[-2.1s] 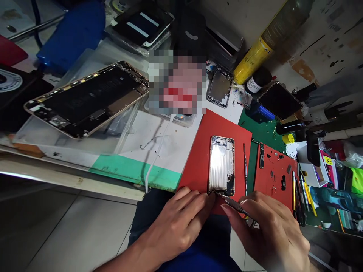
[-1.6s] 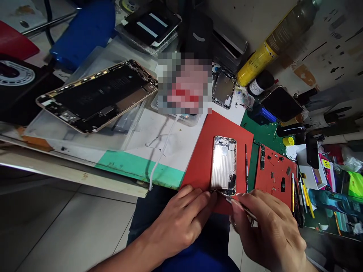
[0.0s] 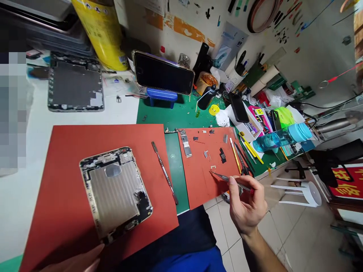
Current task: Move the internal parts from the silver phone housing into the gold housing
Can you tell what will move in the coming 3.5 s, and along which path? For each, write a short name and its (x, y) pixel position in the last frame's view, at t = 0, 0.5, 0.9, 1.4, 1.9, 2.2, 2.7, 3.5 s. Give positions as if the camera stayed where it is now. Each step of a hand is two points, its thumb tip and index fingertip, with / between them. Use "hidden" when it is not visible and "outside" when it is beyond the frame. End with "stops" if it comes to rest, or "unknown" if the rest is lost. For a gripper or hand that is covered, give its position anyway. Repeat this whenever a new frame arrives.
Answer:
precision screwdriver with red cap: (230, 180) (176, 226) (148, 247) (151, 253) outside (139, 262) (135, 254) outside
right hand: (230, 183)/(239, 178) (179, 212)/(190, 210) (151, 229)/(164, 226) (156, 245)/(161, 236) (149, 261)/(135, 265) (149, 252)/(137, 261) (132, 253)/(135, 247) outside

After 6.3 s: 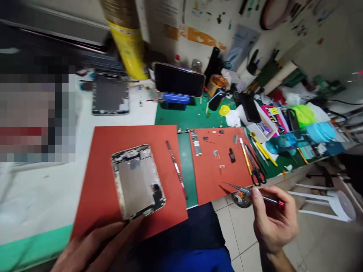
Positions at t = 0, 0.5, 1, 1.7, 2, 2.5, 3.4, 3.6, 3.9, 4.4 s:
precision screwdriver with red cap: (252, 193) (250, 183) (233, 195) (180, 221) (184, 225) (175, 232) (170, 238) (170, 236) (172, 234) (162, 232)
right hand: (251, 193)/(263, 190) (249, 184)/(257, 180) (234, 193)/(241, 190) (180, 218)/(191, 208) (184, 222)/(196, 215) (175, 233)/(184, 227) (171, 238)/(178, 232) (172, 239)/(177, 232) (177, 234)/(180, 229) (166, 232)/(162, 237)

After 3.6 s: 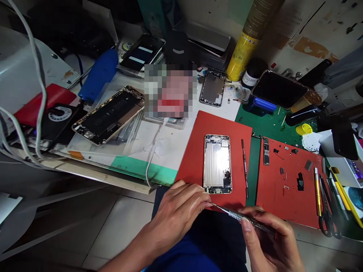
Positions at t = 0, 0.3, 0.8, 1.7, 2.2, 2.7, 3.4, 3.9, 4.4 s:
precision screwdriver with red cap: (243, 218) (245, 217) (243, 212) (235, 213) (229, 209) (226, 210) (319, 230) (330, 225) (306, 225)
left hand: (208, 201)/(210, 205) (209, 205)/(210, 204) (202, 195)/(210, 189) (199, 194)/(210, 190) (199, 195)/(208, 189) (198, 195)/(208, 189) (200, 193)/(212, 187) unknown
right hand: (242, 221)/(253, 219) (248, 220)/(259, 219) (244, 214)/(246, 215) (233, 217)/(228, 217) (228, 207)/(224, 213) (227, 208)/(221, 213) (320, 232)/(341, 237) (329, 224)/(346, 227) (306, 223)/(323, 224)

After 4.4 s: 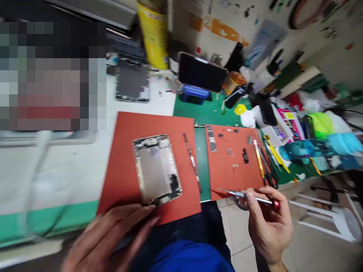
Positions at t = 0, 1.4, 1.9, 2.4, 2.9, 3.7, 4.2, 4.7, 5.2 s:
precision screwdriver with red cap: (248, 196) (190, 219) (187, 220) (198, 215) (188, 216) (177, 216) (173, 217) (183, 208) (200, 199)
left hand: (146, 221)/(151, 211) (141, 222)/(147, 224) (140, 222)/(149, 220) (135, 220)/(147, 213) (132, 217)/(145, 214) (135, 217)/(146, 210) (140, 217)/(150, 199) (144, 215)/(151, 202) (160, 207)/(168, 201)
right hand: (247, 195)/(258, 190) (191, 222)/(201, 211) (188, 224)/(195, 212) (195, 217)/(198, 215) (185, 219)/(188, 218) (176, 221)/(172, 212) (181, 224)/(166, 227) (185, 210)/(175, 211) (202, 204)/(201, 194)

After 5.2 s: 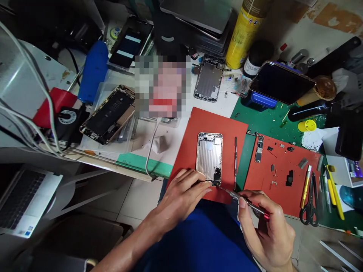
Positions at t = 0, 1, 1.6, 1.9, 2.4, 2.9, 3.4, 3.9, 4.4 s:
precision screwdriver with red cap: (243, 200) (245, 201) (241, 200) (242, 200) (240, 205) (239, 204) (238, 205) (234, 207) (232, 206)
left hand: (209, 187)/(214, 186) (211, 189)/(215, 189) (208, 188)/(213, 193) (209, 192)/(211, 193) (209, 186)/(213, 184) (208, 185)/(214, 188) (208, 185)/(214, 183) (206, 184)/(210, 186) (205, 184)/(211, 186)
right hand: (242, 203)/(246, 199) (248, 202)/(256, 198) (243, 202)/(251, 198) (245, 202)/(253, 200) (239, 212)/(248, 207) (237, 209)/(246, 203) (235, 212)/(243, 205) (233, 213)/(236, 208) (230, 212)/(233, 208)

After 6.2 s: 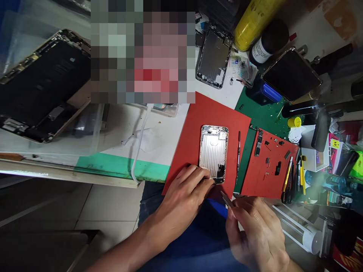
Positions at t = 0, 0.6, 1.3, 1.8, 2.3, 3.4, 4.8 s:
precision screwdriver with red cap: (231, 206) (230, 206) (231, 206) (230, 205) (236, 207) (262, 226) (234, 212)
left hand: (207, 185)/(215, 186) (208, 184)/(215, 185) (208, 184)/(215, 186) (207, 185)/(217, 184) (206, 187)/(218, 182) (202, 186)/(209, 185) (196, 191)/(205, 189)
right hand: (229, 212)/(228, 214) (231, 208)/(227, 212) (229, 207)/(226, 212) (230, 201)/(226, 208) (235, 205)/(233, 209) (256, 222)/(274, 229) (229, 206)/(233, 210)

